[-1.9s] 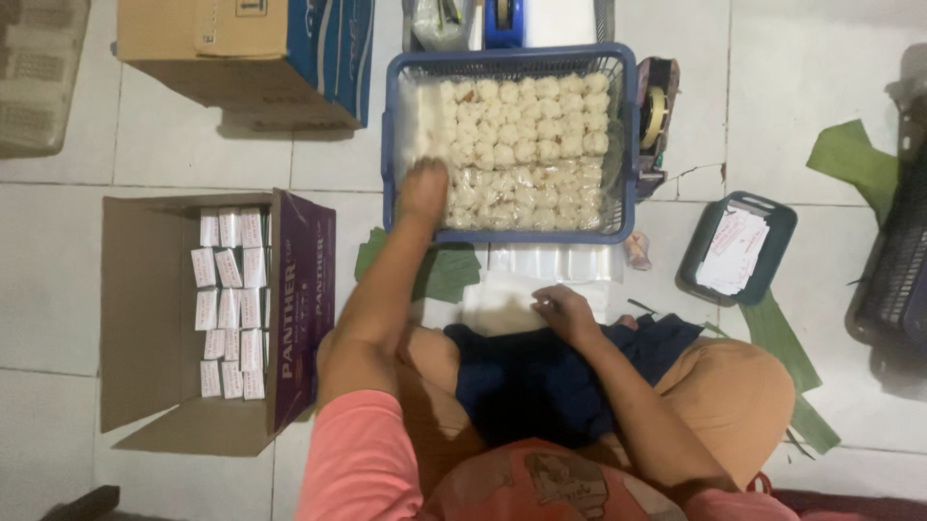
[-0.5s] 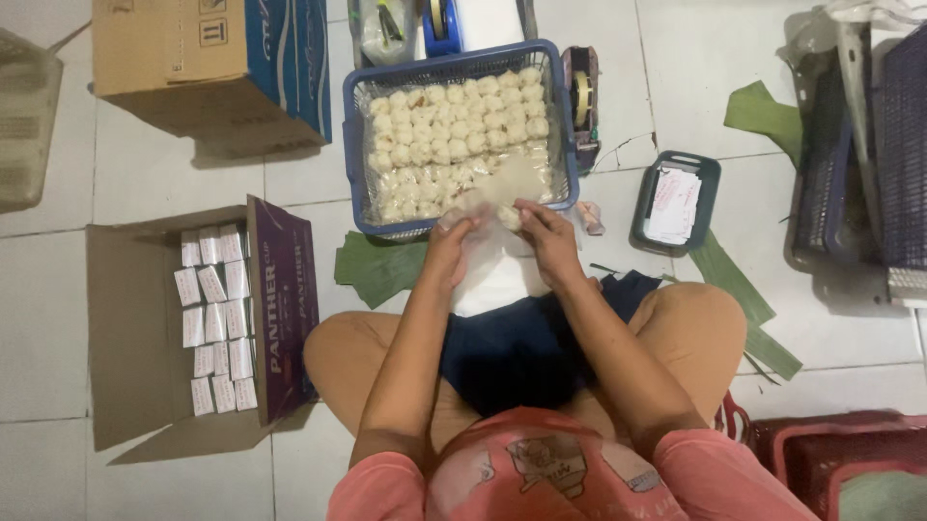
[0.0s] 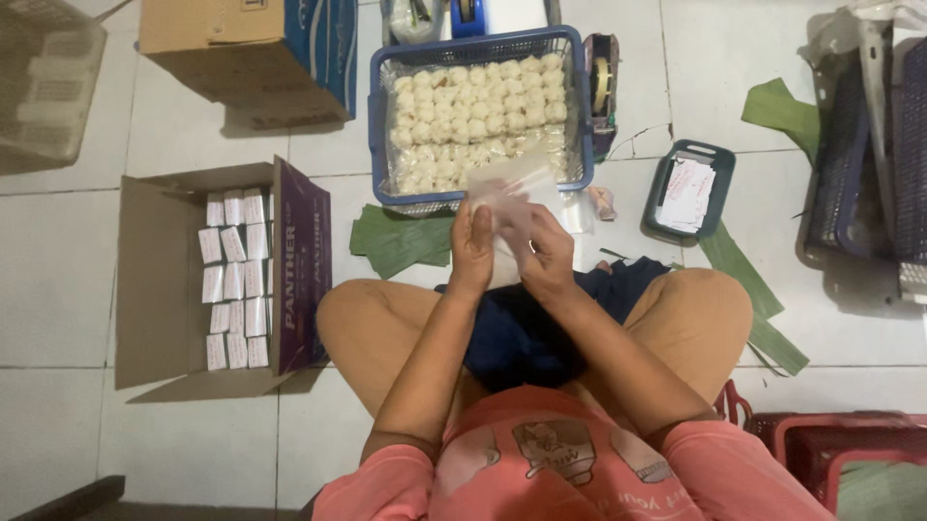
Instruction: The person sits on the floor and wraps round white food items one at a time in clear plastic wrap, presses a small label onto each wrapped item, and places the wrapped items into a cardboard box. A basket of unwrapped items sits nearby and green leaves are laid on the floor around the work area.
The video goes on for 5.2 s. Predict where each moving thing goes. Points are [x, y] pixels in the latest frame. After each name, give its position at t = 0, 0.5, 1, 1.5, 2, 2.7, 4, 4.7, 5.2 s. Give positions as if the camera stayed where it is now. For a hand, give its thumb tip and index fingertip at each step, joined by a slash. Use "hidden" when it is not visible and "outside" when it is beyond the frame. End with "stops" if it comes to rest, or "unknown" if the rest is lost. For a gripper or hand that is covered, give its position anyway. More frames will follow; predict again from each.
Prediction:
round white food ball: [502, 208] [477, 231] [492, 230] [476, 234] [493, 233] [521, 228] [503, 212] hidden hidden
translucent plastic wrap sheet: [510, 191] [494, 208] [495, 212] [471, 226] [481, 231] [501, 233] [503, 211] hidden hidden
green banana leaf wrapper: [404, 240] [404, 240] [404, 240] [404, 240] [405, 236] [441, 244] [518, 200] [497, 259] [536, 213]
left hand: [487, 207]/[499, 184] [497, 234]/[482, 214] [504, 230]/[503, 217] [461, 231]/[487, 221] [384, 256]/[370, 237] [423, 231]/[432, 227] [502, 235]/[491, 186] [495, 250]/[484, 233] [502, 201]/[479, 190]
right hand: [504, 228]/[502, 213] [522, 227]/[543, 198] [502, 246]/[508, 217] [480, 248]/[485, 221] [496, 239]/[495, 228] [522, 234]/[519, 220] [508, 243]/[522, 210] [501, 263]/[513, 254] [534, 211]/[545, 200]

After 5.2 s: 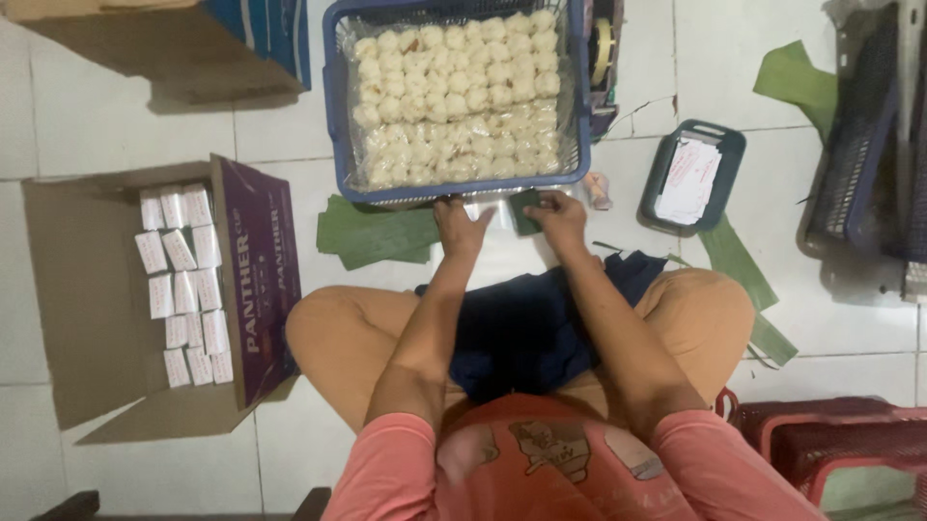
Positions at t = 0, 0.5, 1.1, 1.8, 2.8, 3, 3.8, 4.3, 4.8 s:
green banana leaf wrapper: [526, 211] [516, 208] [481, 245] [488, 253] [500, 238] [501, 239] [467, 260] [457, 285] [449, 280]
clear glossy plastic film: hidden [492, 212] [456, 243] [488, 241] [498, 243] [504, 248] [471, 254] [460, 271] [453, 265]
small white label with red print: hidden hidden hidden hidden [700, 154] [701, 156] [523, 312] [488, 256] [461, 262]
left hand: [487, 198]/[460, 185] [472, 192]/[474, 189] [435, 237]/[440, 242] [492, 245]/[476, 209] [498, 232]/[490, 206] [502, 233]/[492, 207] [478, 252]/[462, 215] [474, 267]/[456, 218] [465, 254]/[445, 231]
right hand: [523, 207]/[535, 193] [512, 203]/[528, 185] [496, 239]/[508, 227] [510, 246]/[510, 235] [679, 161]/[708, 159] [687, 163]/[710, 157] [536, 295]/[528, 290] [498, 248]/[502, 235] [476, 265]/[477, 247]

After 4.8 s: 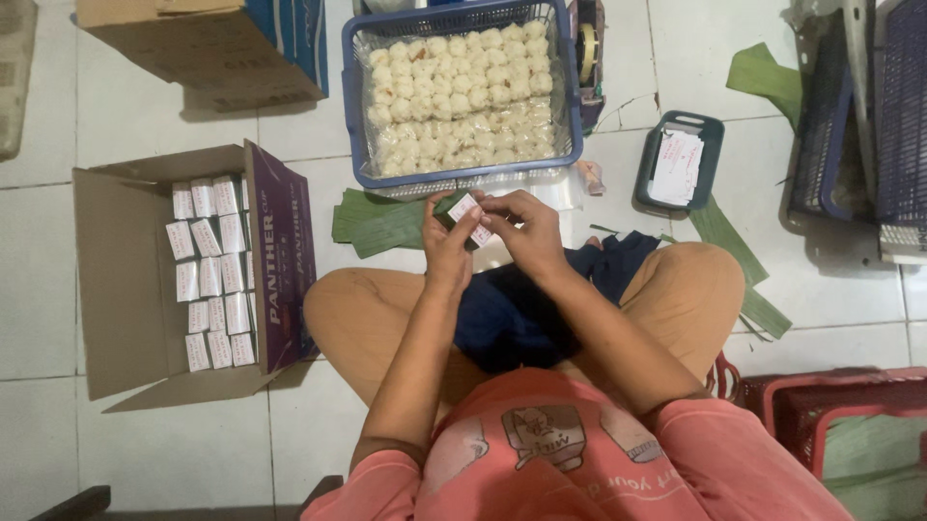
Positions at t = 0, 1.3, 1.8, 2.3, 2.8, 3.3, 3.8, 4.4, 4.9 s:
green banana leaf wrapper: [462, 220] [527, 171] [523, 148] [526, 142] [512, 186] [465, 216] [197, 309] [182, 278] hidden
clear glossy plastic film: [463, 221] [528, 171] [526, 145] [528, 140] [512, 186] [463, 214] [196, 307] [180, 278] hidden
small white label with red print: [471, 219] hidden hidden hidden hidden [461, 208] [192, 304] [179, 279] hidden
left hand: [474, 211]/[455, 193] [515, 166]/[511, 157] [521, 158]/[510, 145] [526, 164]/[518, 156] [529, 193]/[518, 177] [456, 226]/[451, 199] [214, 308]/[181, 309] [192, 275]/[180, 277] [482, 246]/[457, 245]
right hand: [484, 218]/[485, 202] [605, 82]/[604, 88] [591, 106]/[592, 104] [596, 115]/[597, 111] [539, 188]/[542, 160] [465, 235]/[456, 171] [410, 242]/[398, 186] [496, 193]/[497, 168] [527, 238]/[529, 230]

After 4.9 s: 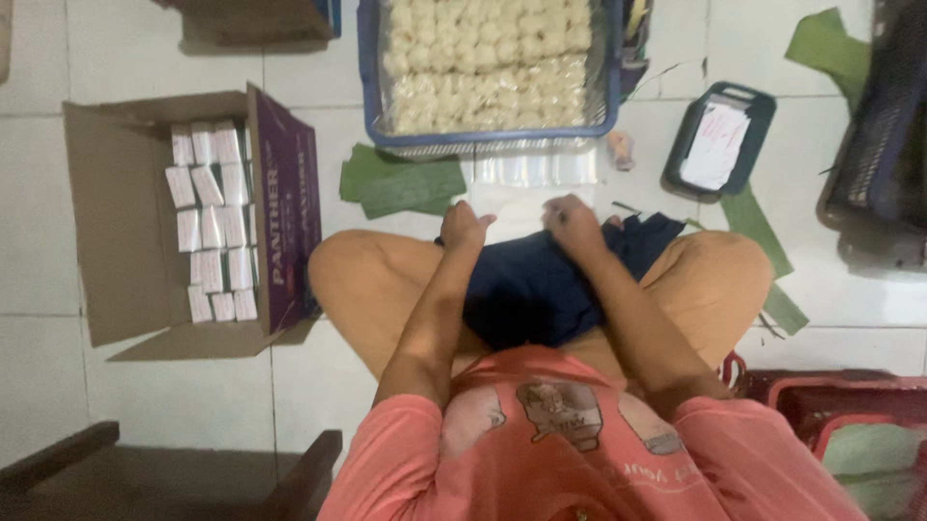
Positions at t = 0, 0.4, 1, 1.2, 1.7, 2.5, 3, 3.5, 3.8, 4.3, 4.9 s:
translucent plastic wrap sheet: [514, 213] [512, 211] [498, 208] [491, 165] outside outside [548, 106] [519, 152] [523, 156] [516, 145] [517, 142]
round white food ball: hidden hidden hidden hidden hidden hidden hidden [536, 151] [502, 180] [501, 175] [507, 171]
left hand: [497, 216]/[470, 213] [468, 192]/[472, 185] [477, 207]/[476, 205] [463, 125]/[467, 124] [575, 19]/outside [605, 23]/[604, 25] [554, 80]/[545, 63] [477, 143]/[498, 134] [456, 153]/[527, 125] [501, 175]/[502, 142] [518, 184]/[515, 137]
right hand: [546, 213]/[548, 204] [535, 218]/[534, 209] [523, 219]/[522, 211] [523, 213]/[521, 208] [523, 206]/[525, 199] [522, 207]/[523, 198] [571, 156]/[578, 138] [533, 175]/[553, 136] [500, 200]/[519, 176] [525, 179]/[523, 174] [510, 195]/[528, 164]

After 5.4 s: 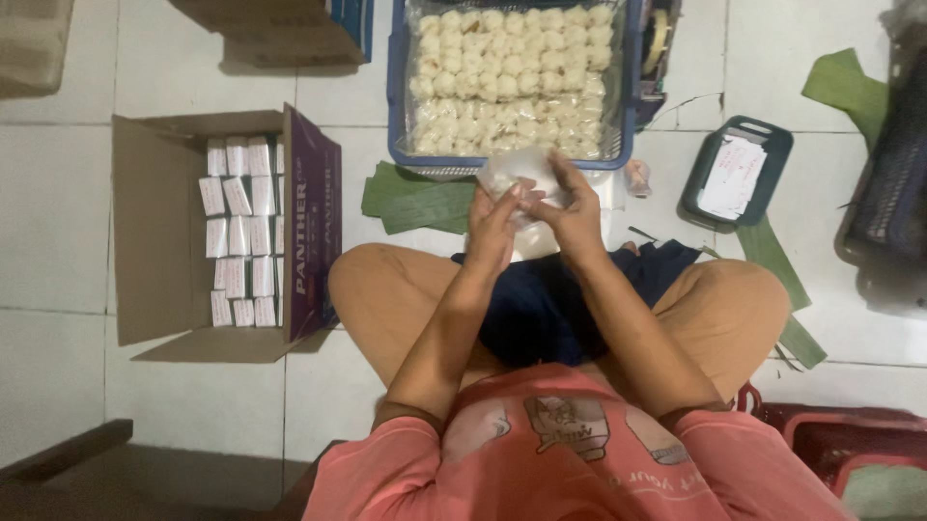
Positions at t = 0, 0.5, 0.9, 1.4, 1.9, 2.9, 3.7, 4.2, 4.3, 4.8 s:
translucent plastic wrap sheet: [519, 177] [476, 185] [505, 197] [578, 193] [555, 207] [514, 177] hidden hidden hidden hidden
round white food ball: [510, 191] [484, 192] [516, 202] [591, 194] [544, 207] [514, 179] hidden hidden hidden hidden
green banana leaf wrapper: [419, 200] [419, 200] [430, 199] [418, 196] [519, 217] [522, 179] [515, 238] [570, 193] [570, 190] [556, 186]
left hand: [517, 187]/[513, 166] [452, 177]/[483, 172] [396, 220]/[386, 187] [404, 184]/[400, 186] [514, 174]/[554, 179] [509, 205]/[509, 158] [511, 222]/[499, 214] [539, 179]/[506, 159] [540, 178]/[513, 154] [524, 177]/[516, 178]
right hand: [527, 204]/[548, 158] [489, 199]/[488, 179] [514, 209]/[514, 186] [585, 198]/[591, 181] [553, 212]/[558, 190] [523, 209]/[539, 178] [519, 236]/[529, 229] [574, 190]/[581, 174] [573, 188]/[579, 177] [555, 174]/[566, 165]

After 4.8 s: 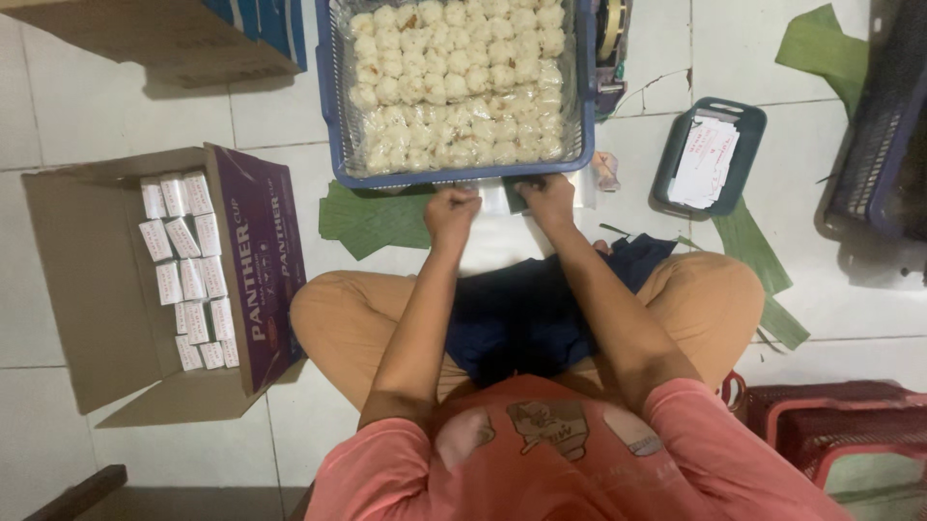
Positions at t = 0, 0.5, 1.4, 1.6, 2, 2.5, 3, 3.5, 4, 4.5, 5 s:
green banana leaf wrapper: [519, 192] [505, 221] [504, 216] [493, 217] [503, 209] [479, 215] [452, 236] [453, 238] [505, 225] [470, 232] [447, 236]
clear glossy plastic film: [490, 198] [476, 227] [515, 214] [499, 218] [509, 209] [495, 215] [460, 235] [467, 237] [509, 225] [472, 232] [449, 235]
small white label with red print: hidden hidden [708, 151] [708, 151] [708, 151] [702, 147] [704, 142] [589, 191] [546, 232] [483, 233] [457, 232]
left hand: [481, 191]/[473, 192] [461, 229]/[465, 225] [515, 213]/[506, 196] [501, 211]/[496, 194] [513, 197]/[503, 174] [490, 214]/[473, 182] [453, 228]/[445, 195] [462, 233]/[436, 194] [522, 220]/[496, 169] [490, 230]/[460, 184] [453, 243]/[433, 198]
right hand: [514, 183]/[525, 171] [518, 223]/[528, 209] [544, 210]/[539, 199] [691, 130]/[691, 130] [690, 154]/[707, 157] [692, 158]/[718, 149] [712, 142]/[718, 138] [599, 192]/[597, 181] [559, 235]/[557, 220] [500, 229]/[498, 211] [458, 272]/[465, 220]

